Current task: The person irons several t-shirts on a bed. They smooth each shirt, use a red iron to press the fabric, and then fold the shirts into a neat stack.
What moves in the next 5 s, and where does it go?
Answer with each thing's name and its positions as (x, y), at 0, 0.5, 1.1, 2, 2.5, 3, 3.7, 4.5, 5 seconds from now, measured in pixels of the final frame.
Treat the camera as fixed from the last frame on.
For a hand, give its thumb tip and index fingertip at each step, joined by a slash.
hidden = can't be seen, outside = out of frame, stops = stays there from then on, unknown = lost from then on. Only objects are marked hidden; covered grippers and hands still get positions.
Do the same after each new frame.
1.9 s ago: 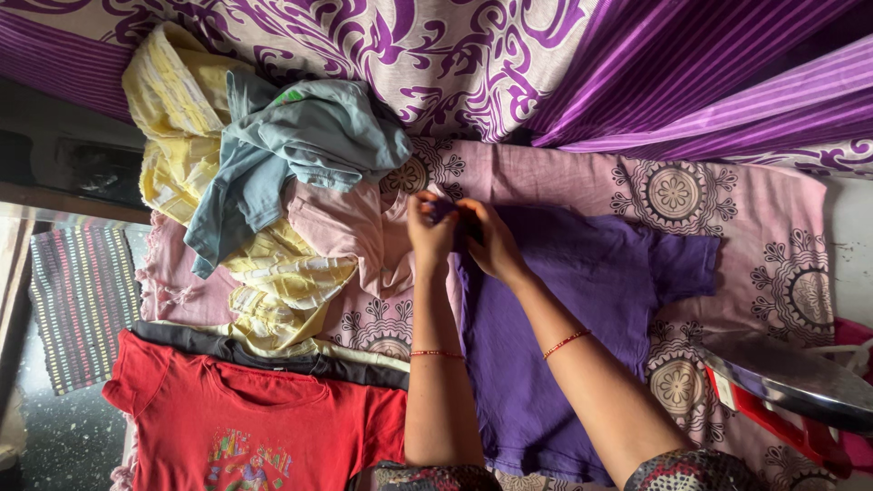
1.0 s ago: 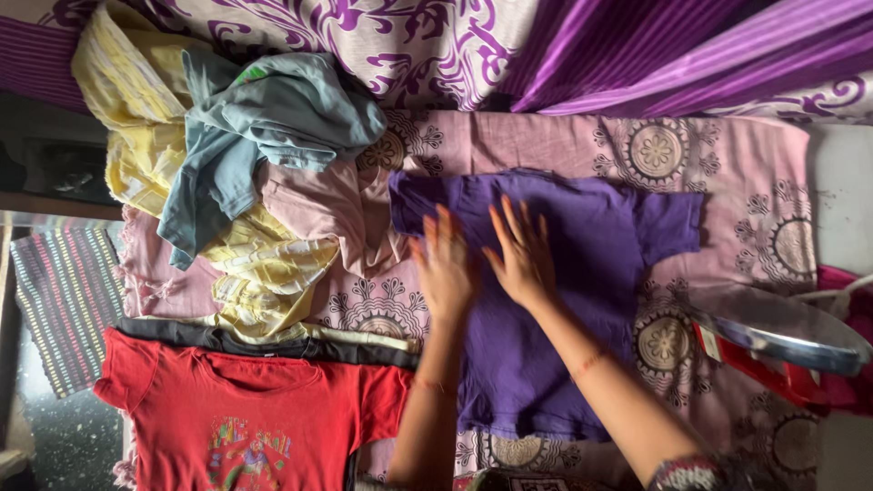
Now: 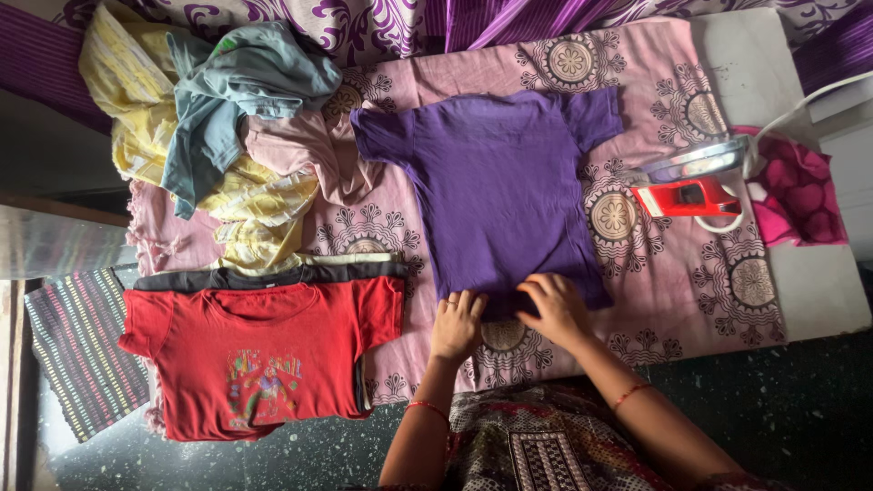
purple t-shirt: (502, 195) (504, 199) (510, 200) (514, 210) (504, 200) stops
red iron: (689, 184) (689, 184) (689, 184) (689, 184) (688, 189) (648, 170) (534, 229) (535, 239) (517, 239)
left hand: (475, 319)/(482, 294) (466, 315)/(471, 293) (458, 318)/(455, 301) (508, 312)/(506, 298) (699, 244)/(693, 199) (690, 186)/(667, 167) (554, 222)/(535, 219) (512, 303)/(476, 258) (491, 323)/(451, 278)
right hand: (521, 311)/(523, 287) (498, 313)/(505, 283) (604, 304)/(598, 296) (590, 314)/(594, 300) (684, 214)/(705, 204) (690, 180)/(665, 178) (537, 228)/(535, 220) (531, 265)/(561, 209) (513, 223)/(533, 212)

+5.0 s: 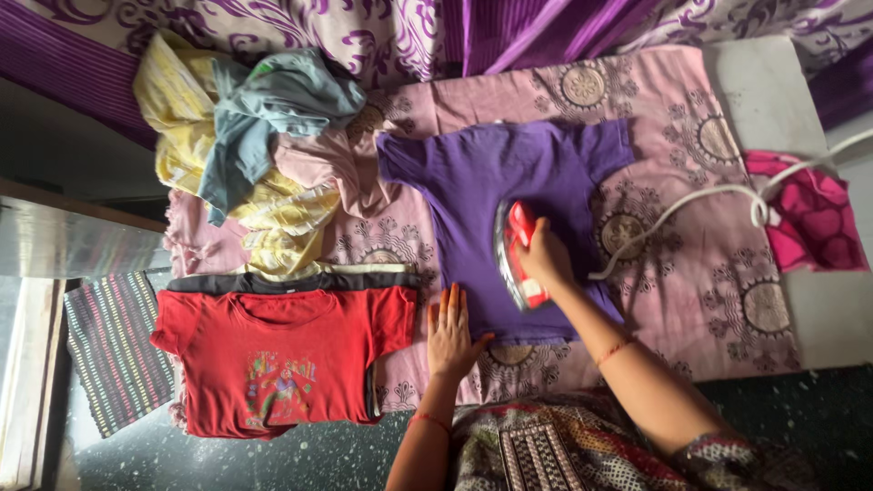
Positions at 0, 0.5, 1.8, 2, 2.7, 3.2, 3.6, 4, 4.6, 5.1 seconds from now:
red iron: (521, 254) (470, 250) (461, 267) (491, 271) (553, 257) (559, 241) (552, 228) (549, 227) (537, 209) (521, 234)
left hand: (493, 333)/(456, 288) (475, 336)/(451, 311) (436, 329)/(429, 321) (440, 332)/(432, 318) (509, 265)/(506, 232) (519, 264)/(511, 232) (516, 264)/(511, 233) (515, 262)/(510, 232) (503, 247)/(489, 218) (467, 219)/(449, 193)
right hand: (516, 238)/(536, 227) (459, 243)/(474, 226) (445, 253)/(467, 233) (483, 257)/(502, 239) (556, 247)/(577, 237) (561, 234)/(583, 222) (556, 216)/(577, 205) (550, 213)/(569, 204) (537, 196)/(558, 184) (512, 225)/(530, 211)

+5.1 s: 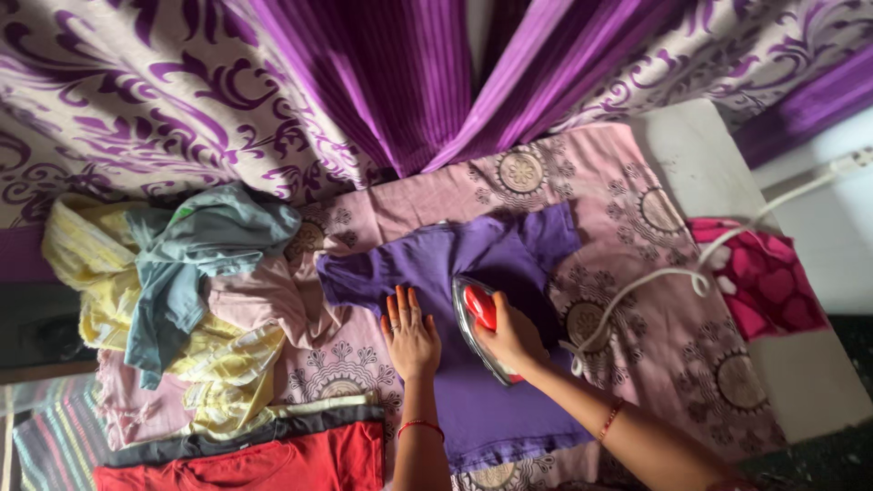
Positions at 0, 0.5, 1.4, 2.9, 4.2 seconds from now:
red iron: (487, 327) (513, 270) (559, 256) (508, 394) (460, 409)
left hand: (430, 314)/(408, 288) (453, 289)/(438, 261) (446, 276)/(431, 246) (428, 441)/(409, 428) (417, 461)/(403, 442)
right hand: (476, 321)/(493, 303) (504, 257)/(528, 242) (556, 237)/(580, 228) (500, 378)/(524, 358) (450, 403)/(469, 378)

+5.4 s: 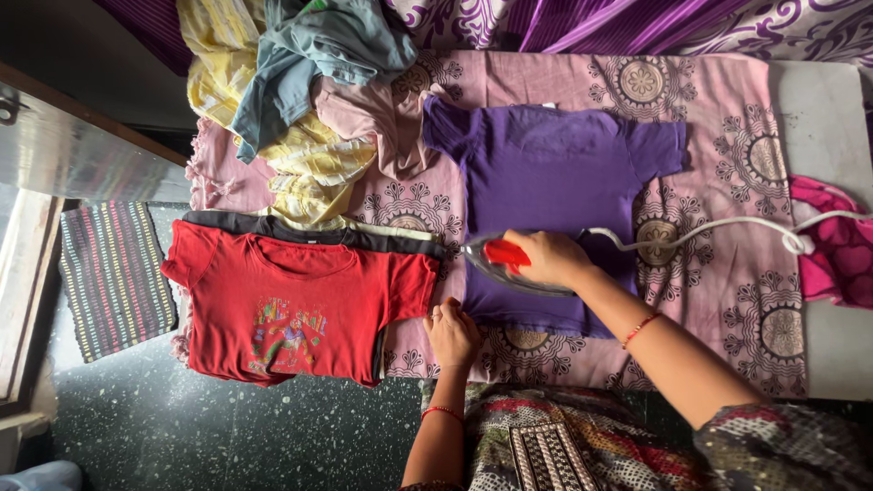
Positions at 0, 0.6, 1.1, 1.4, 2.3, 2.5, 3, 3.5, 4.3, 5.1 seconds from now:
red iron: (521, 262) (536, 299) (566, 313) (581, 316) (571, 291) (557, 240) (498, 160) (481, 138) (520, 140) (601, 228)
left hand: (461, 312)/(454, 306) (453, 309)/(444, 305) (461, 308)/(449, 297) (463, 308)/(458, 294) (491, 286)/(483, 256) (513, 265)/(494, 232) (520, 257)/(496, 222) (520, 256)/(495, 223) (517, 246)/(493, 215) (540, 260)/(517, 223)
right hand: (505, 265)/(509, 245) (532, 315)/(513, 294) (570, 328)/(536, 314) (576, 331)/(556, 316) (562, 285)/(568, 258) (538, 229)/(554, 205) (488, 154)/(498, 138) (471, 127)/(480, 108) (508, 119)/(525, 116) (601, 206)/(630, 203)

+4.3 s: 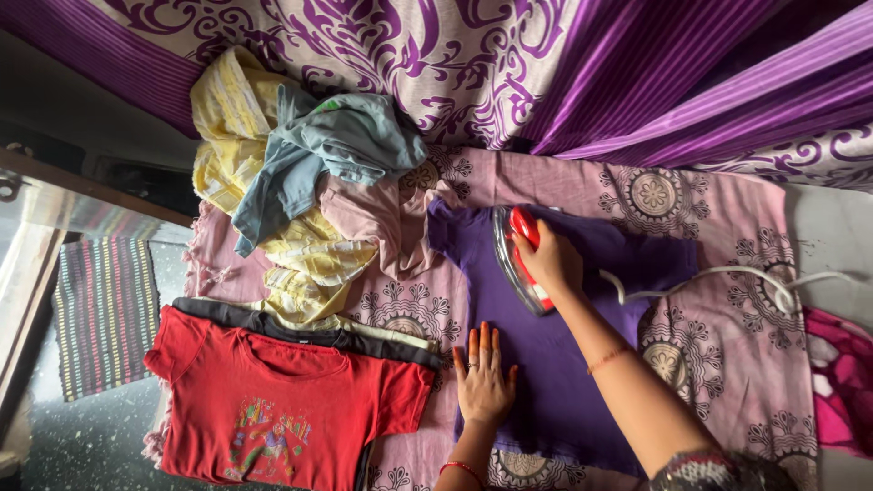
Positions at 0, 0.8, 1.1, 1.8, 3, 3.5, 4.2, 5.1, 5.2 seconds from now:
red iron: (525, 256) (612, 370) (627, 384) (652, 319) (816, 378) (828, 458) (766, 437) outside outside
left hand: (513, 365)/(490, 329) (536, 385)/(514, 340) (554, 402)/(532, 354) (566, 419)/(544, 372) (760, 404)/(756, 375) (745, 466)/(763, 447) (636, 451)/(635, 444) (492, 448)/(514, 421) (493, 442)/(511, 419)
right hand: (515, 235)/(533, 230) (606, 338)/(639, 336) (612, 340)/(633, 349) (626, 274)/(651, 280) (745, 369)/(753, 366) (718, 423)/(736, 416) (678, 412)/(751, 435) (543, 479)/(562, 435) (539, 480)/(559, 435)

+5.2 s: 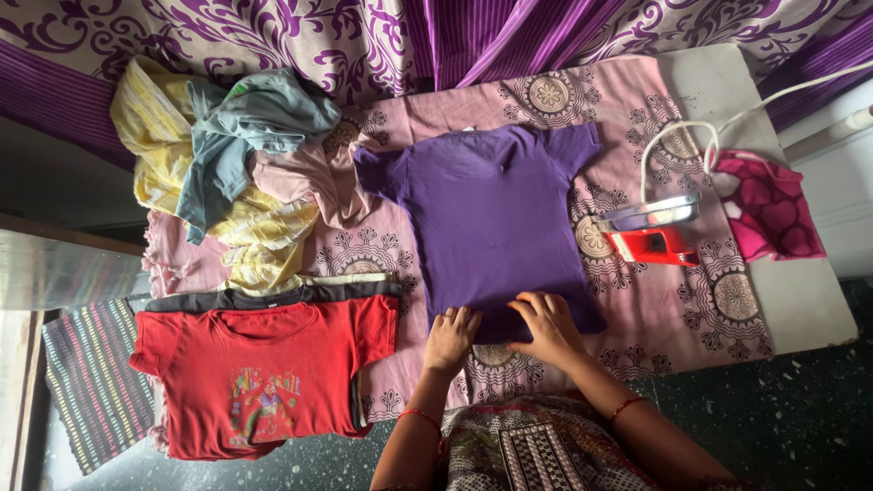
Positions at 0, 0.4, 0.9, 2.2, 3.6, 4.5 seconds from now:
purple t-shirt: (495, 228) (495, 225) (497, 228) (519, 259) (529, 234) (559, 203)
left hand: (465, 334)/(476, 310) (471, 318)/(472, 301) (438, 249)/(423, 246) (469, 233)/(462, 201) (489, 226)/(482, 193) (448, 195)/(450, 184)
right hand: (510, 346)/(514, 301) (479, 326)/(480, 295) (486, 332)/(484, 324) (494, 216)/(489, 221) (532, 155)/(543, 101) (591, 114)/(607, 89)

